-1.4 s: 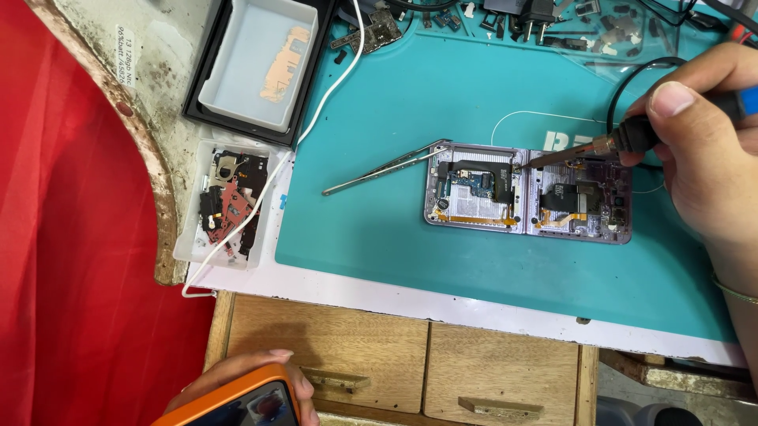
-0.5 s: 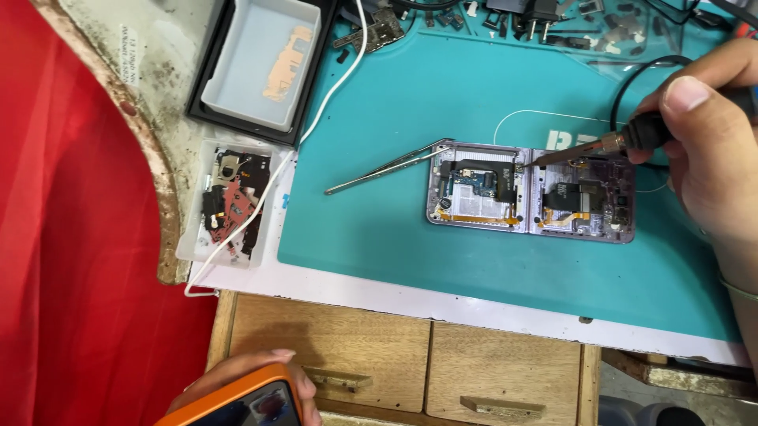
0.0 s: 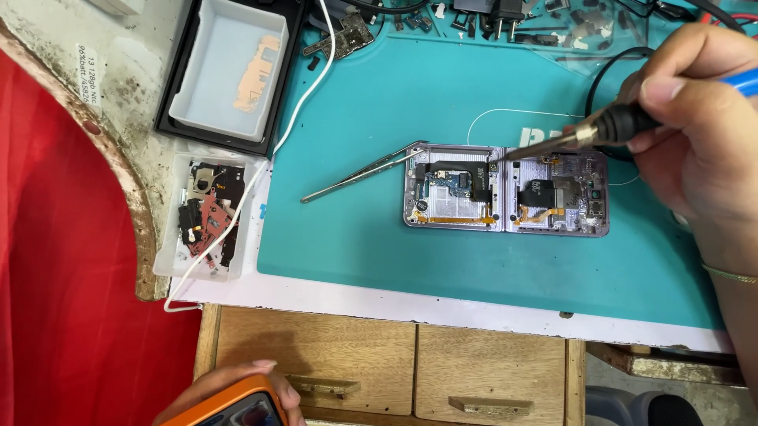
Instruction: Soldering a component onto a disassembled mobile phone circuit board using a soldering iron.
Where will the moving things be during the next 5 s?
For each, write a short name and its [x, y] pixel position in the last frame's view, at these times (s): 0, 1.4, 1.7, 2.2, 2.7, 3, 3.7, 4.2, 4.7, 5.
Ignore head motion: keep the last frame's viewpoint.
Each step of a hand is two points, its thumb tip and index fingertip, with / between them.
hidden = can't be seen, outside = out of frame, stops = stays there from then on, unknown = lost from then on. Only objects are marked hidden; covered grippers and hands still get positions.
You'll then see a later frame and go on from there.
blue-handled soldering iron: [623, 122] [561, 158] [564, 155] [564, 156] [561, 158] stops
right hand: [654, 84]/[653, 101] [577, 138]/[567, 136] [580, 135]/[569, 135] [580, 137]/[567, 135] stops

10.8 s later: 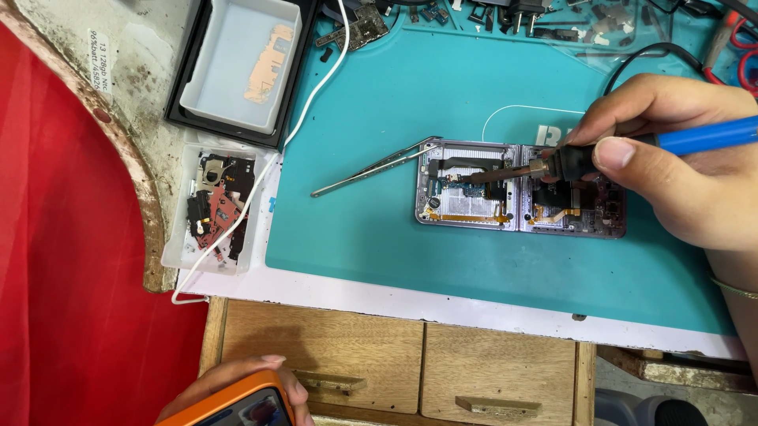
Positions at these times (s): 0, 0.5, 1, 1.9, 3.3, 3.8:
right hand: [600, 141]/[581, 138] [598, 141]/[580, 139] [598, 143]/[579, 139] [597, 143]/[578, 140] [601, 148]/[580, 140] [590, 154]/[574, 144]

